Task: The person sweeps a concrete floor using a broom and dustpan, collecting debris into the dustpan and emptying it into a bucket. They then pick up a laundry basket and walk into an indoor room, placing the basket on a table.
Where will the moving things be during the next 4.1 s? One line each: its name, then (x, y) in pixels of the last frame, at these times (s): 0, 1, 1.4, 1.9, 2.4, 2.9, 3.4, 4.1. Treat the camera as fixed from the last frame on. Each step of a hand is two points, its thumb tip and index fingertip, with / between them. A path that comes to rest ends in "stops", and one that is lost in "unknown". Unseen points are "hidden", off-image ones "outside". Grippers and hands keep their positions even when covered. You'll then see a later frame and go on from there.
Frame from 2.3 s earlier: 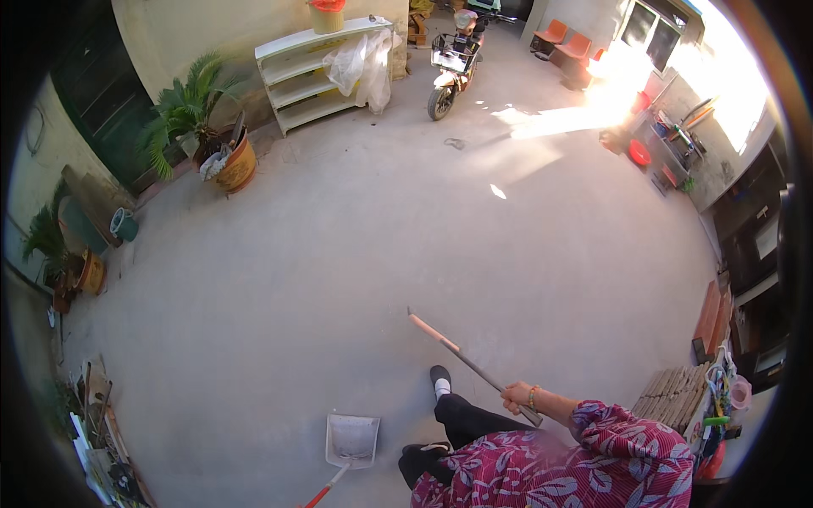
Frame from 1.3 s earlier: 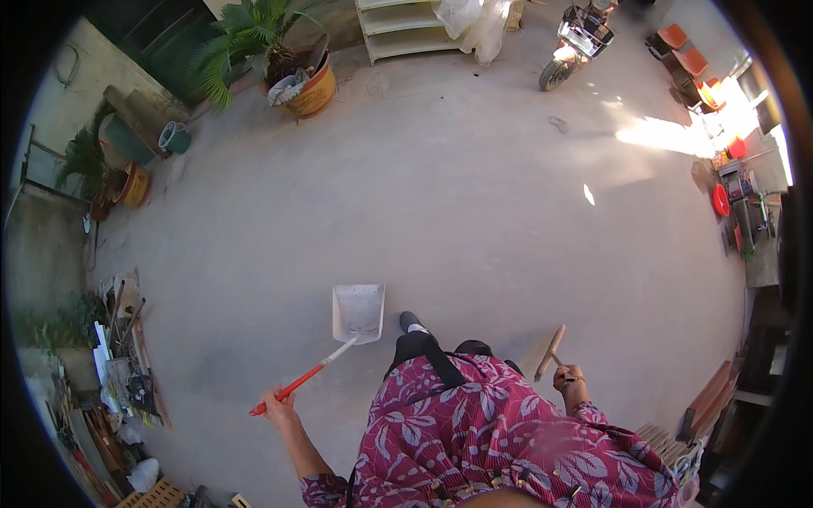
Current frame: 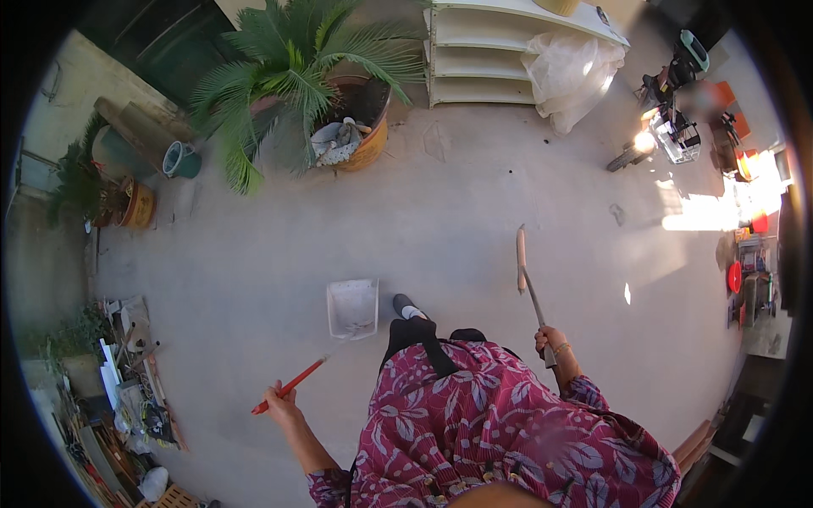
white dustpan with long red handle: (352, 323) (368, 197) (378, 183) (385, 178) (389, 180) (394, 176) (395, 172) (387, 173)
broom with pink head and metal handle: (527, 279) (437, 98) (402, 62) (421, 107) (470, 140) (481, 136) (507, 124) (426, 111)
left hand: (269, 388)/(272, 388) (295, 247)/(299, 254) (306, 226)/(308, 235) (311, 212)/(313, 219) (313, 213)/(316, 220) (320, 204)/(322, 212) (320, 200)/(322, 207) (319, 206)/(321, 213)
right hand: (540, 329)/(544, 330) (464, 124)/(465, 124) (417, 87)/(418, 89) (445, 135)/(443, 128) (524, 171)/(514, 165) (521, 174)/(515, 166) (513, 157)/(515, 168) (458, 145)/(449, 134)

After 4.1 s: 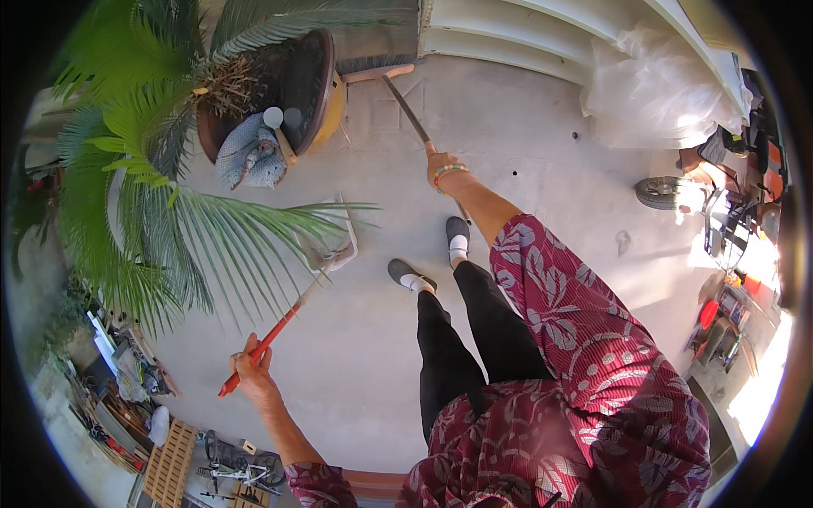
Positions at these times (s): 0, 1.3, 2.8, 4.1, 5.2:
white dustpan with long red handle: (327, 251) (330, 258) (293, 305) (292, 331) (274, 331)
broom with pink head and metal handle: (403, 104) (417, 165) (439, 188) (378, 283) (374, 249)
left hand: (243, 359)/(248, 357) (245, 360)/(252, 358) (263, 338)/(271, 342) (240, 380)/(250, 380) (234, 361)/(242, 365)
right hand: (445, 178)/(436, 147) (475, 243)/(464, 216) (447, 270)/(449, 259) (443, 353)/(443, 327) (445, 323)/(439, 302)

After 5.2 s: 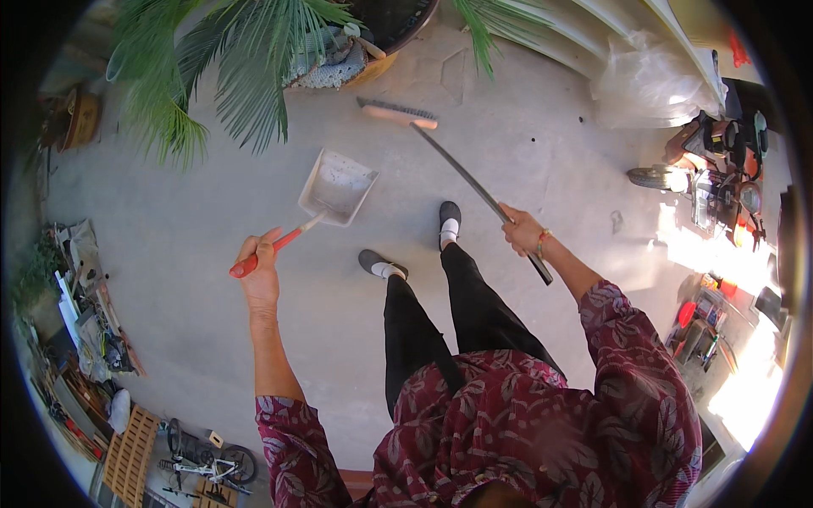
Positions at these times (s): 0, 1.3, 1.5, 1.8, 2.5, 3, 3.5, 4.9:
white dustpan with long red handle: (333, 201) (346, 209) (336, 215) (322, 221) (298, 243) (316, 243) (356, 259) (439, 269)
broom with pink head and metal handle: (440, 150) (387, 220) (407, 223) (484, 182) (374, 251) (512, 269) (542, 329) (537, 390)
left hand: (264, 241)/(270, 252) (268, 237)/(266, 241) (254, 247)/(260, 251) (242, 271)/(248, 275) (245, 282)/(250, 290) (239, 278)/(243, 282) (256, 277)/(253, 273) (373, 264)/(377, 264)
right hand: (506, 227)/(497, 210) (419, 275)/(418, 260) (478, 292)/(466, 272) (518, 256)/(514, 248) (447, 314)/(438, 288) (504, 320)/(508, 327) (536, 348)/(536, 353) (523, 406)/(523, 411)

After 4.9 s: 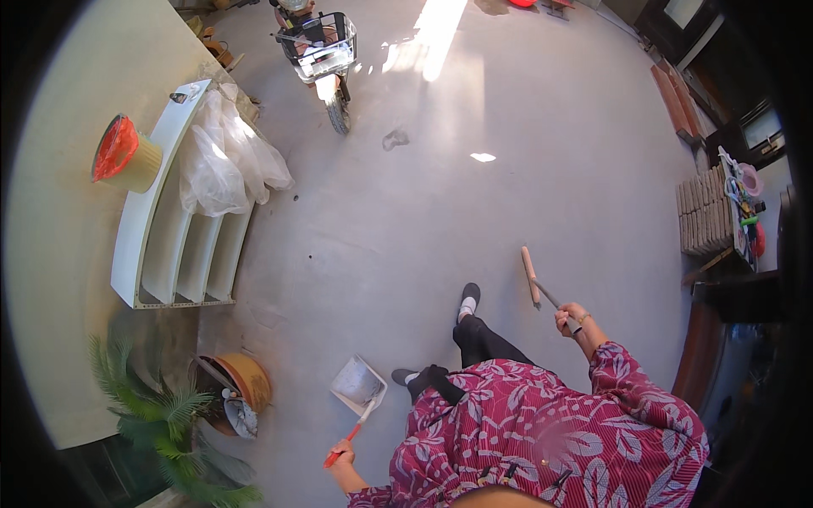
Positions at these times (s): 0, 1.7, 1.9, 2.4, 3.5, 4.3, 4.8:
white dustpan with long red handle: (365, 395) (458, 29) (448, 17) outside outside outside outside
broom with pink head and metal handle: (540, 288) (584, 149) (565, 99) (523, 36) outside outside outside
left hand: (330, 448)/(335, 444) (434, 42)/(439, 45) (432, 27)/(436, 30) outside/(405, 1) outside outside outside
right hand: (558, 308)/(563, 310) (597, 156)/(603, 154) (582, 107)/(586, 104) (537, 44)/(541, 43) outside outside outside

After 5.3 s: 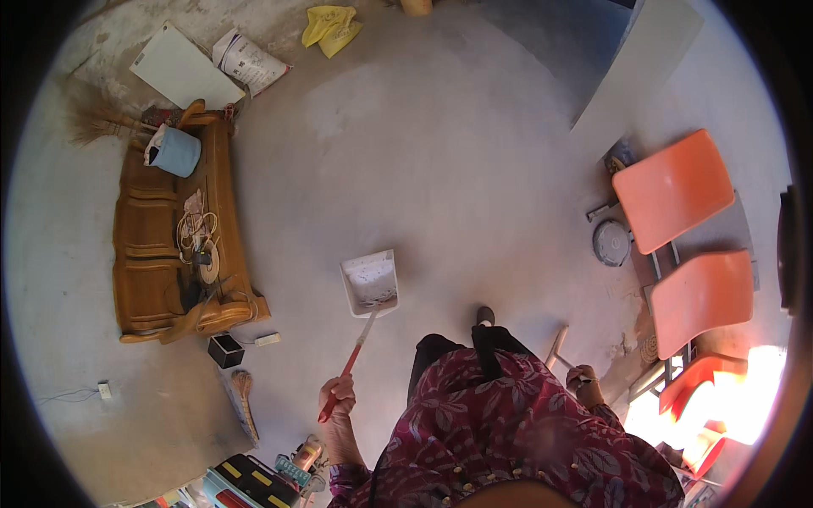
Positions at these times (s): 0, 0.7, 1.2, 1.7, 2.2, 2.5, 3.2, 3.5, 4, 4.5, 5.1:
white dustpan with long red handle: (372, 297) (356, 140) (346, 69) (358, 26) outside outside outside outside outside outside outside
broom with pink head and metal handle: (559, 356) (538, 178) (503, 100) (481, 38) (495, 20) (496, 0) outside outside outside stops
left hand: (340, 378)/(345, 375) (317, 191)/(318, 190) (316, 99)/(318, 98) (335, 41)/(334, 41) (360, 4)/(365, 7) outside outside outside outside outside outside
right hand: (575, 366)/(578, 370) (557, 205)/(561, 204) (518, 104)/(522, 102) (496, 45)/(499, 43) (505, 26)/(507, 24) (507, 4)/(509, 2) outside outside outside stops

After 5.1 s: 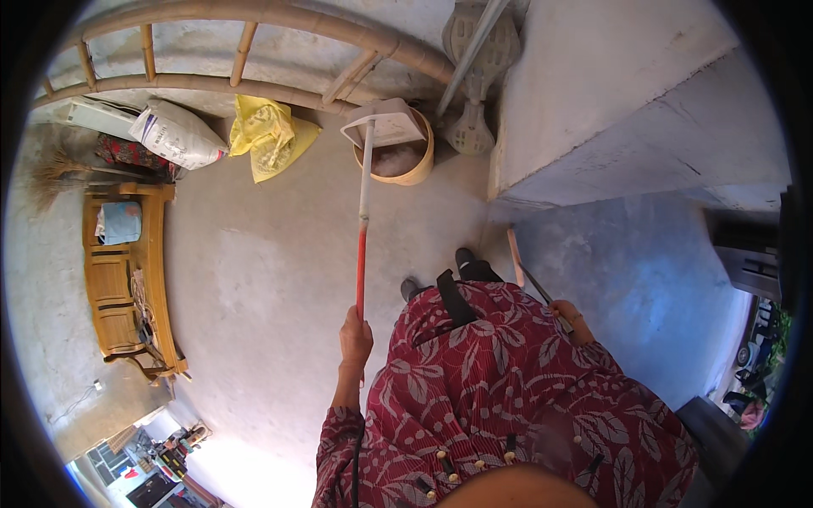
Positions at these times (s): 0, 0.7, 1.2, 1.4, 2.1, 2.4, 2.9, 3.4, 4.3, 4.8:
white dustpan with long red handle: (377, 130) (382, 119) (393, 129) (381, 131) (389, 113) (390, 109) (390, 106) (380, 114) (327, 120) (254, 262)
broom with pink head and metal handle: (525, 272) (524, 270) (523, 268) (523, 267) (522, 266) (522, 265) (519, 263) (509, 252) (504, 246) (497, 252)
left hand: (363, 321)/(358, 307) (373, 328)/(363, 308) (378, 328)/(371, 307) (374, 340)/(365, 319) (385, 335)/(376, 314) (386, 334)/(378, 313) (387, 324)/(378, 304) (390, 320)/(378, 300) (388, 330)/(370, 312) (337, 356)/(334, 354)
right hand: (550, 305)/(559, 310) (553, 308)/(560, 308) (556, 304)/(560, 306) (556, 304)/(562, 305) (560, 302)/(567, 304) (560, 305)/(562, 305) (560, 304)/(566, 303) (556, 298)/(558, 303) (541, 278)/(543, 284) (535, 274)/(537, 280)

